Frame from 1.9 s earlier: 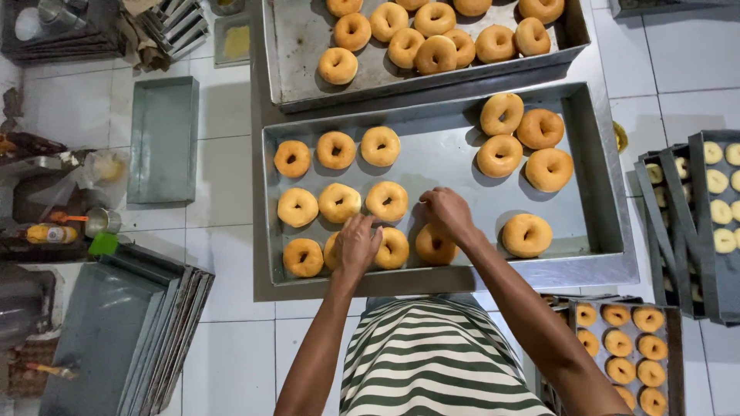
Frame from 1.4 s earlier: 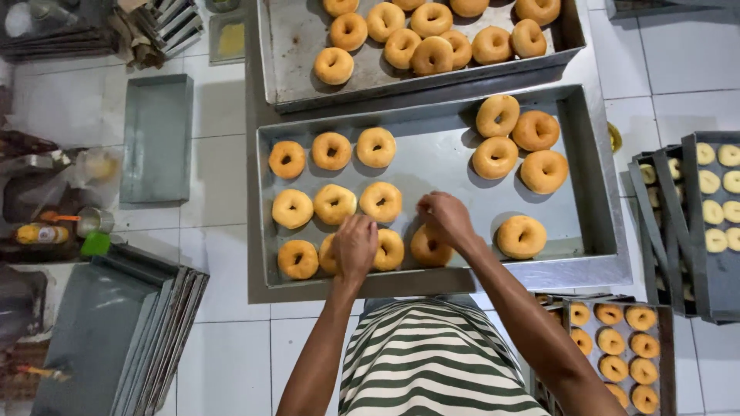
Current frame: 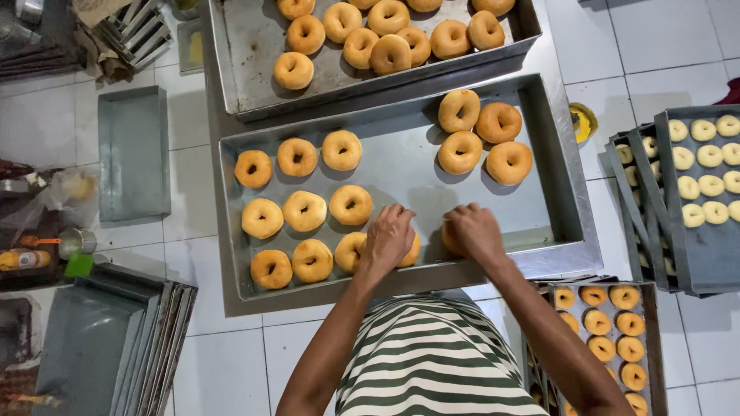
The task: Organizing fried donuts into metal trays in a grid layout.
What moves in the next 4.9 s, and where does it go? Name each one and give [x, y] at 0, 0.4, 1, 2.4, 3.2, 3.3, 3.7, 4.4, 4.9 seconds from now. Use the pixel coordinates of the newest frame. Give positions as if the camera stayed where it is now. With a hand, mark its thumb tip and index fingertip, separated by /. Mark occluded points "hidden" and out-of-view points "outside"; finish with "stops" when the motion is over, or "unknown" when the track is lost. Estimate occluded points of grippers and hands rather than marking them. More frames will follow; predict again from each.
golden fried donut: [509, 162] [509, 162] [509, 162] [504, 163] [499, 174] [498, 183] [490, 206] [490, 211] [489, 222]
left hand: [410, 227]/[413, 216] [433, 221]/[425, 221] [438, 223]/[443, 221] [417, 224]/[417, 219] [424, 227]/[415, 220] [424, 226]/[416, 219] [432, 219]/[429, 213] [463, 205]/[470, 198] [466, 211]/[470, 209]
right hand: [455, 227]/[449, 219] [490, 212]/[498, 214] [480, 228]/[481, 227] [498, 176]/[507, 180] [503, 181]/[504, 171] [500, 191]/[499, 179] [504, 199]/[507, 195] [512, 198]/[510, 196] [513, 210]/[511, 203]

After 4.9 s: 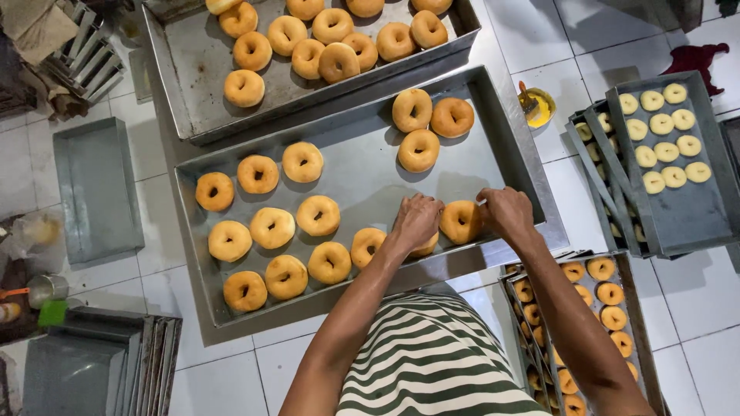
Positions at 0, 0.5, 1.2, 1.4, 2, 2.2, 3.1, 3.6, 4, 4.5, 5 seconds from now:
golden fried donut: [419, 150] [419, 150] [419, 150] [419, 150] [414, 155] [414, 155] [416, 160] [454, 172] [468, 178] [474, 182] [491, 203]
left hand: [437, 212]/[441, 210] [437, 213]/[442, 211] [387, 222]/[391, 212] [375, 222]/[368, 222] [351, 226]/[346, 219] [348, 230]/[344, 225] [344, 245]/[335, 232] [357, 241]/[349, 228] [431, 204]/[427, 201] [451, 188]/[450, 177] [465, 197]/[464, 192]
right hand: [483, 207]/[481, 200] [484, 207]/[484, 210] [455, 176]/[453, 170] [437, 166]/[444, 166] [424, 162]/[434, 161] [427, 161]/[435, 157] [430, 167]/[430, 160] [468, 176]/[470, 170] [485, 173]/[491, 170] [472, 170]/[465, 161] [478, 185]/[481, 183]

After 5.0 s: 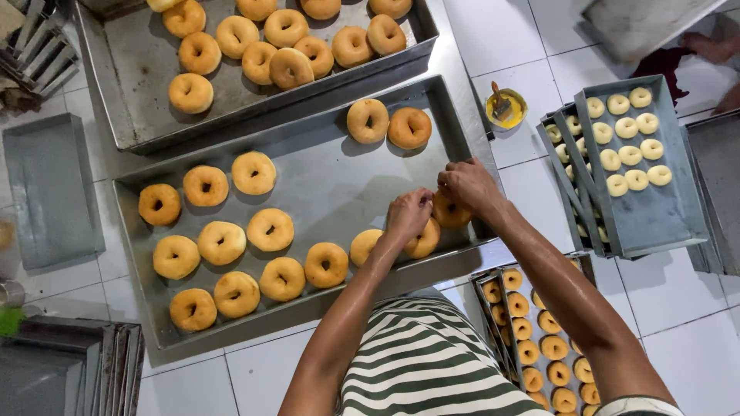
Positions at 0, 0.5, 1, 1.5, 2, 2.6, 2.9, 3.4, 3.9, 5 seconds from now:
golden fried donut: [451, 209] [461, 225] stops
pale golden fried donut: [368, 120] [368, 120] [368, 120] [368, 120] [367, 131] [348, 143] [339, 164] [320, 201] [322, 213] [306, 211]
browned fried donut: [409, 128] [409, 128] [409, 128] [408, 129] [425, 126] [425, 126] [425, 126] [425, 126] [425, 126] [403, 133]
left hand: [431, 201]/[430, 195] [436, 214]/[436, 211] [411, 191]/[407, 190] [368, 145]/[361, 140] [373, 157]/[364, 144] [336, 153]/[329, 140] [321, 162]/[318, 153] [303, 191]/[304, 178] [311, 194]/[306, 183] [351, 176]/[348, 171]
right hand: [444, 189]/[446, 186] [452, 202]/[454, 201] [415, 166]/[428, 165] [404, 126]/[403, 109] [382, 136]/[382, 117] [372, 134]/[372, 131] [368, 152]/[363, 140] [351, 191]/[351, 183] [360, 199]/[363, 193] [422, 129]/[422, 121]

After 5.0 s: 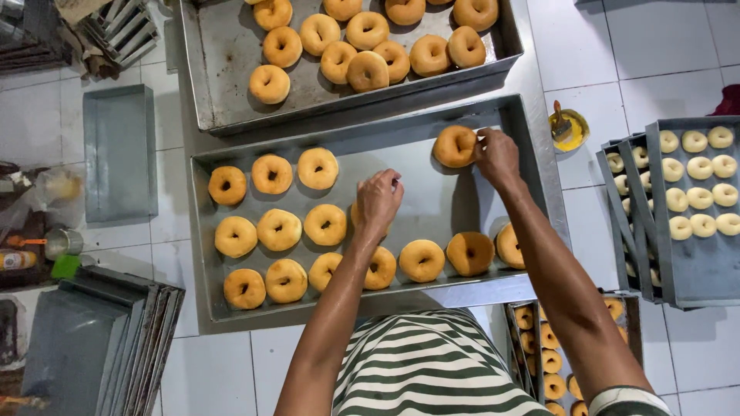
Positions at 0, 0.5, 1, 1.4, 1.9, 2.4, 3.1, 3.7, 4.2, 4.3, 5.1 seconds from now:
browned fried donut: [456, 146] [403, 153] [364, 160] [357, 158] [365, 159] stops
stained steel tray of donuts: [351, 43] [351, 43] [351, 43] [351, 43] [351, 43] [351, 43] [351, 43] [351, 43] [351, 43] [351, 43] [355, 27]
left hand: [401, 183]/[398, 178] [365, 180]/[358, 170] [357, 183]/[346, 170] [349, 186]/[338, 170] [337, 235]/[330, 202] [349, 238]/[335, 214] [372, 254]/[363, 239] [366, 229]/[360, 219] [356, 144]/[354, 135] [358, 128]/[355, 123] [373, 126]/[350, 106]
right hand: [477, 144]/[477, 136] [423, 153]/[424, 140] [383, 158]/[386, 145] [381, 162]/[383, 150] [383, 208]/[385, 196] [406, 224]/[409, 220] [420, 238]/[424, 236] [417, 187]/[423, 187] [400, 104]/[409, 105] [400, 100]/[409, 99] [398, 113]/[411, 89]

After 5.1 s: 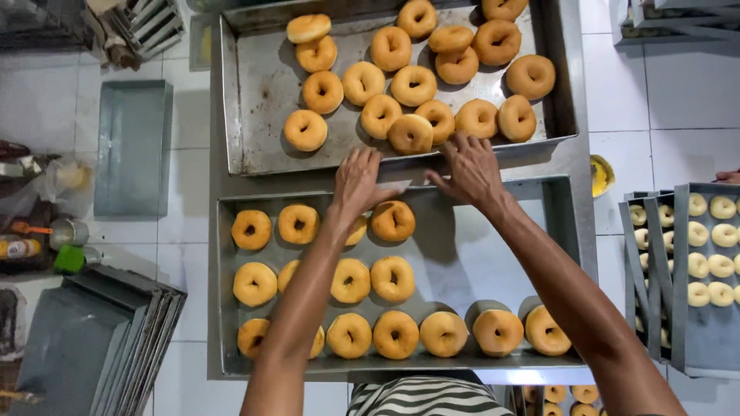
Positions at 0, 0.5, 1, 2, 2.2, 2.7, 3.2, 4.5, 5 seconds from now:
golden fried donut: [410, 134] [410, 134] [410, 134] [410, 134] [410, 134] [404, 156] [404, 150] [437, 241] [435, 251]
stained steel tray of donuts: [397, 83] [401, 94] [403, 96] [401, 102] [397, 95] stops
gray metal tray of donuts: [399, 275] [402, 262] [399, 263] [397, 267] [393, 260] stops
left hand: [401, 183]/[379, 158] [391, 180]/[379, 170] [390, 180]/[378, 174] [383, 186]/[378, 179] [382, 183]/[378, 174] [389, 164]/[382, 159] [388, 162]/[383, 162] [424, 245]/[417, 241] [417, 238]/[417, 228]
right hand: [430, 173]/[446, 148] [432, 177]/[444, 168] [431, 179]/[442, 172] [428, 184]/[440, 182] [429, 181]/[441, 180] [429, 159]/[430, 145] [422, 146]/[428, 140] [457, 233]/[457, 226] [456, 235]/[454, 230]

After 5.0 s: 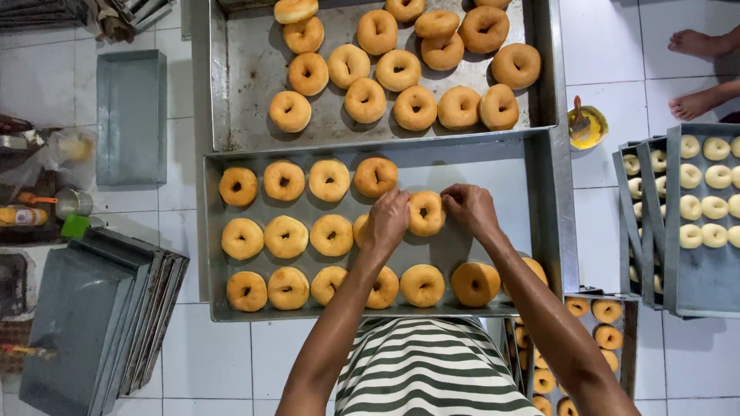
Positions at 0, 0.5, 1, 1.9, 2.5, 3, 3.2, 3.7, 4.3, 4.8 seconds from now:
golden fried donut: [424, 213] [420, 231] stops
golden fried donut: [415, 109] [415, 109] [415, 109] [415, 109] [415, 109] [420, 99] [416, 99] [416, 103] [449, 110] [470, 190]
left hand: [408, 202]/[407, 192] [406, 218]/[405, 212] [407, 218]/[406, 212] [472, 151]/[469, 142] [444, 97]/[444, 92] [398, 107]/[390, 100] [404, 114]/[392, 110] [409, 118]/[393, 120] [433, 138]/[415, 117] [453, 195]/[438, 183]
right hand: [445, 197]/[444, 193] [441, 218]/[441, 213] [442, 219]/[441, 214] [521, 117]/[525, 116] [493, 103]/[501, 105] [439, 93]/[441, 90] [432, 95]/[436, 96] [423, 108]/[425, 89] [451, 129]/[462, 100] [476, 189]/[482, 173]

